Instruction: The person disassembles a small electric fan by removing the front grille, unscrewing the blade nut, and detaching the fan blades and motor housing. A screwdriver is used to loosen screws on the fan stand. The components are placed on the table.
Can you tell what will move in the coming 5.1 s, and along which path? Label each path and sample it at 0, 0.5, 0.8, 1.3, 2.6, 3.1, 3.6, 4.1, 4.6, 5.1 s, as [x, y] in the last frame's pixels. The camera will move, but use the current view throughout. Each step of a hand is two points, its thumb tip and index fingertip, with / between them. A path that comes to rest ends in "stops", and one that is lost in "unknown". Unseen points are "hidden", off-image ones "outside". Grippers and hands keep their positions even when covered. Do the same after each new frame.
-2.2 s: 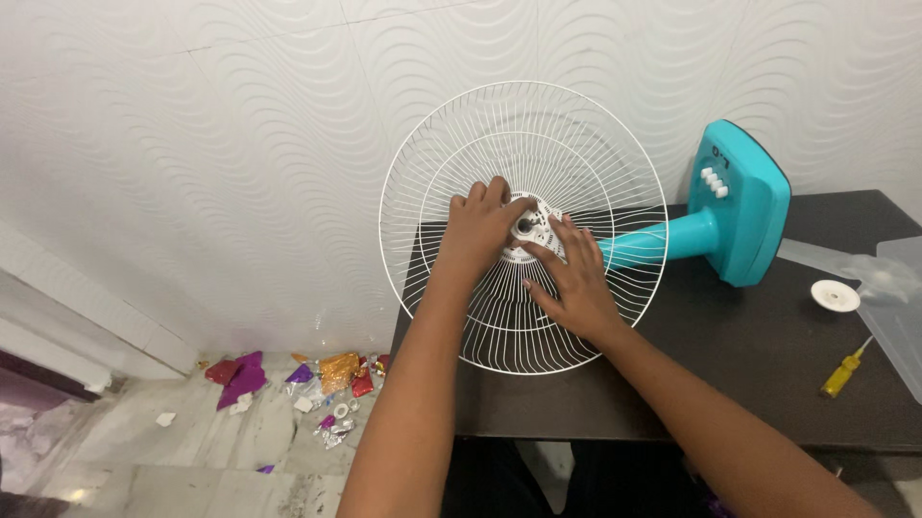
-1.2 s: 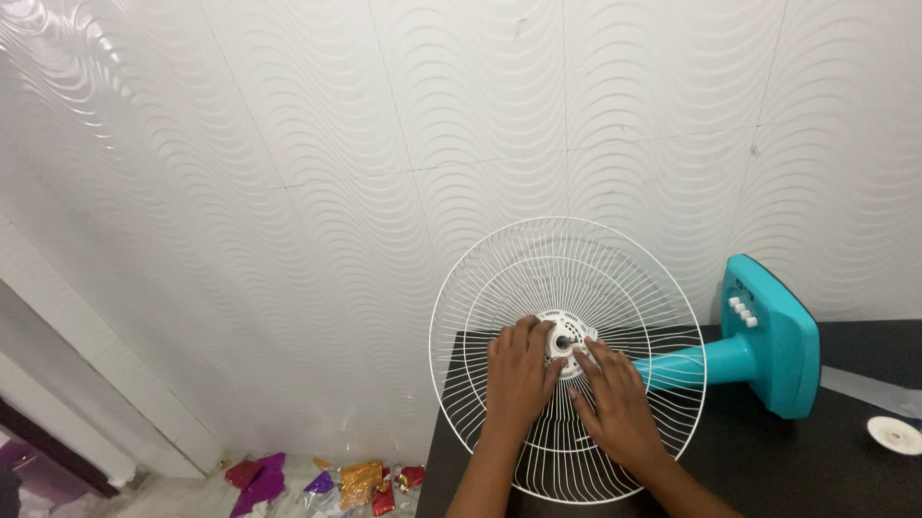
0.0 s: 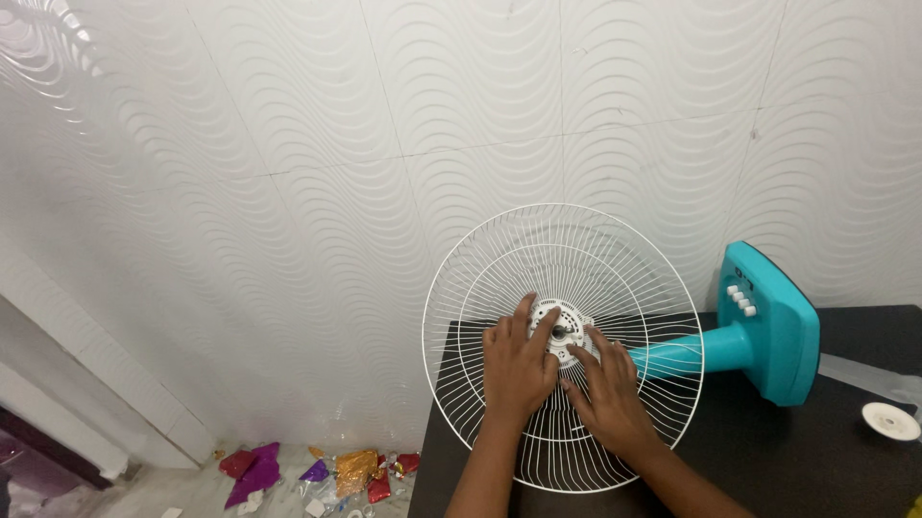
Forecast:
left hand: [549, 352]/[546, 313] [543, 355]/[535, 333] [548, 355]/[547, 318] [549, 352]/[552, 311] [542, 350]/[533, 322] [548, 348]/[553, 306] [544, 349]/[532, 324] [548, 349]/[546, 311] [545, 348]/[531, 328] [548, 349]/[556, 311]

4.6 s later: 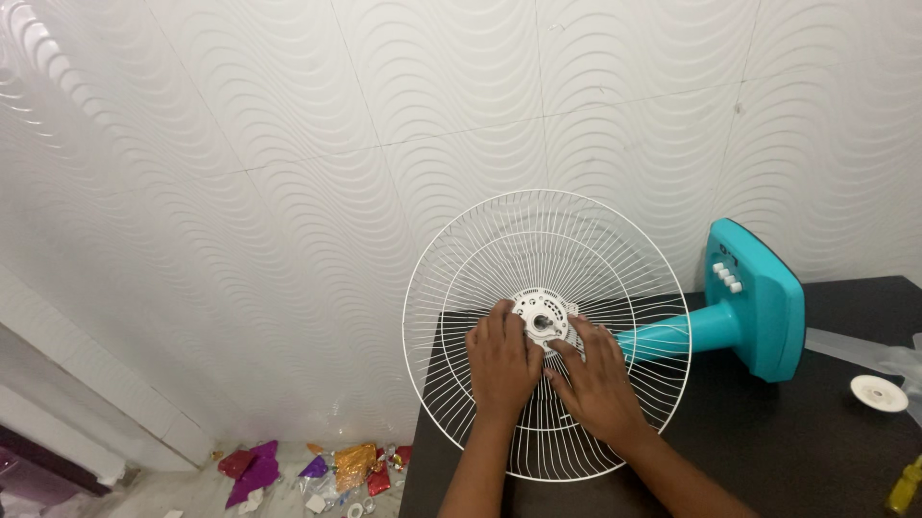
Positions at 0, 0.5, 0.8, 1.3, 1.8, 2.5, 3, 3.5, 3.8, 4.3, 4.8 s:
left hand: [532, 338]/[517, 318] [535, 339]/[542, 300] [538, 339]/[523, 312] [536, 339]/[535, 302] [536, 338]/[521, 319] [537, 339]/[527, 305] [535, 338]/[522, 317] [534, 339]/[521, 314] [532, 338]/[519, 322] [534, 337]/[536, 298] [532, 337]/[520, 321]
right hand: [546, 372]/[554, 335] [544, 373]/[558, 332] [553, 364]/[572, 318] [552, 368]/[563, 331] [551, 367]/[566, 323] [550, 366]/[566, 321] [551, 369]/[560, 333] [548, 367]/[563, 319] [547, 368]/[555, 336] stops

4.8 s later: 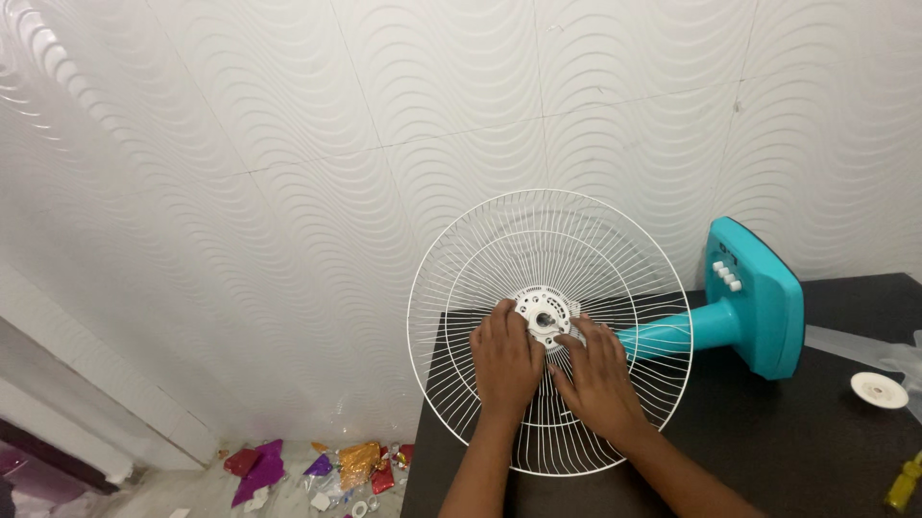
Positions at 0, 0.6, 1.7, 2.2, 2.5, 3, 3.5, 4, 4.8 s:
white wire fan grille: [549, 329] [549, 329] [549, 329] [549, 329] [549, 329] [549, 329] [545, 333] [541, 348] [540, 348]
white ring lock nut: [543, 319] [536, 321] [535, 323] [533, 324] [535, 323] [533, 321] [533, 324] [538, 344] [538, 350]
left hand: [532, 335]/[520, 320] [533, 338]/[521, 313] [536, 338]/[521, 313] [536, 337]/[525, 327] [535, 340]/[529, 304] [533, 337]/[521, 324] [535, 340]/[524, 306] [531, 351]/[521, 333] [528, 352]/[527, 328]

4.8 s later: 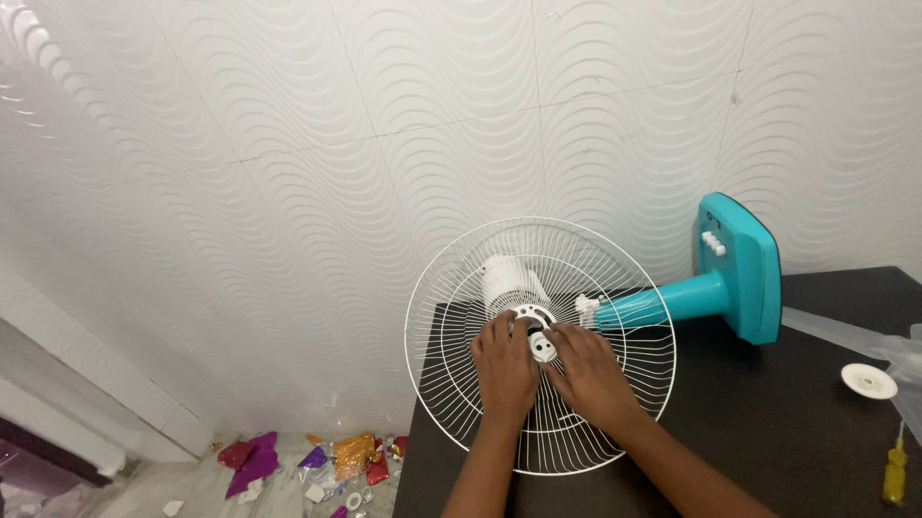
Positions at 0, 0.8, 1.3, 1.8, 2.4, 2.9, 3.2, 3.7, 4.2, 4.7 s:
white wire fan grille: [539, 341] [541, 343] [552, 361] [594, 426] [613, 473] [610, 487] stops
white ring lock nut: [540, 345] [551, 348] [575, 391] outside outside outside hidden hidden hidden [593, 470]
round white cap: [869, 380] [869, 380] [869, 380] [869, 380] [869, 384] [763, 403] [656, 456] [646, 458] outside outside
translucent three-blade propeller: [903, 351] [903, 351] [903, 351] [903, 351] [903, 351] [903, 351] [903, 351] [903, 351] [917, 367] [717, 317]
left hand: [526, 344]/[526, 321] [434, 361]/[384, 334] [422, 391]/[447, 383] [437, 440]/[467, 434] [447, 452]/[476, 455] [490, 439]/[458, 405] [676, 495]/[669, 439] [650, 513]/[646, 465] outside/[657, 470] [606, 468]/[600, 444]
right hand: [543, 366]/[546, 330] [548, 368]/[549, 339] [563, 384]/[567, 368] [625, 455]/[620, 415] [859, 418]/[874, 400] [765, 423]/[762, 402] [666, 484]/[667, 469] [868, 426]/[892, 406] outside [828, 405]/[829, 371]

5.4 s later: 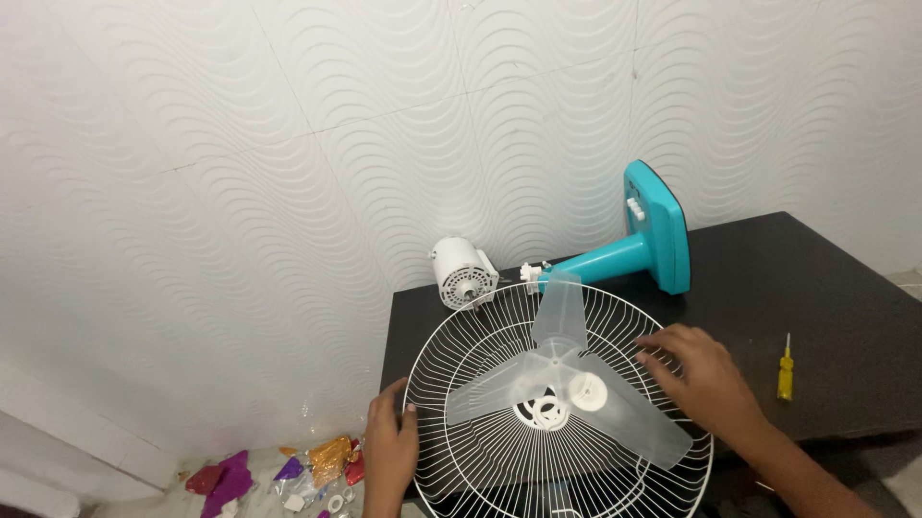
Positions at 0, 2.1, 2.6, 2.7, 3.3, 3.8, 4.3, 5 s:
white wire fan grille: [553, 410] [775, 307] stops
white fan motor: [464, 272] [464, 272] [464, 272] [464, 272] [462, 277] [455, 306] [452, 310] [447, 314]
teal fan stand: [641, 248] [641, 248] [641, 248] [641, 248] [641, 248] [609, 242] [603, 259] [613, 268]
left hand: [410, 402]/[401, 379] [570, 399]/[569, 387] [493, 361]/[490, 348] [485, 344]/[481, 332] [474, 301]/[484, 311] [456, 347]/[468, 355] [456, 352]/[471, 369] [443, 357]/[460, 374]

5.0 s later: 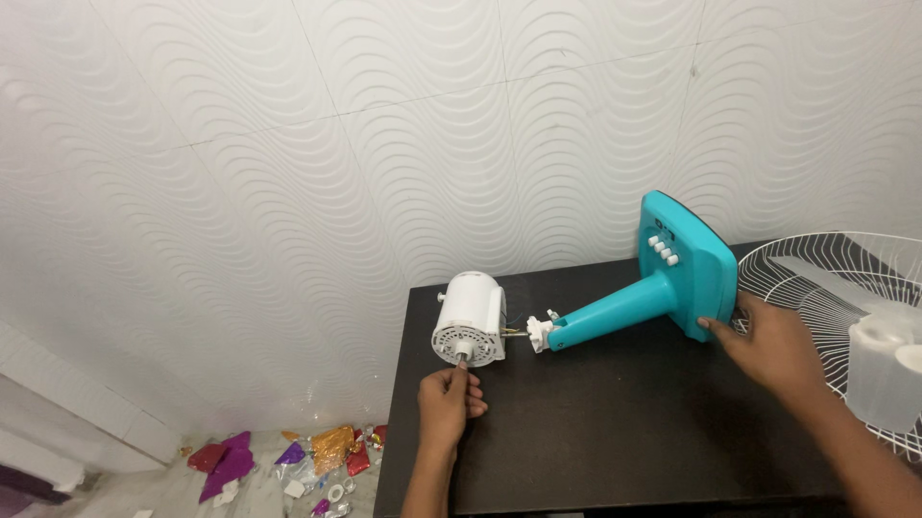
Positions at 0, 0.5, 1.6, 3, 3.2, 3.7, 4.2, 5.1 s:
teal fan stand: [664, 288] [659, 289] [662, 291] [644, 295] [642, 297] [647, 314] [640, 310] [626, 280]
left hand: [462, 363]/[477, 383] [466, 355]/[483, 373] [470, 365]/[458, 361] [481, 362]/[470, 352] [494, 368]/[478, 360] [541, 373]/[524, 352] [539, 372]/[508, 336] [557, 380]/[543, 334]
right hand: [700, 323]/[727, 304] [697, 325]/[729, 304] [610, 354]/[619, 286] [589, 366]/[607, 319] [593, 365]/[609, 325] [577, 378]/[593, 330] [590, 357]/[589, 315] [569, 381]/[568, 361]

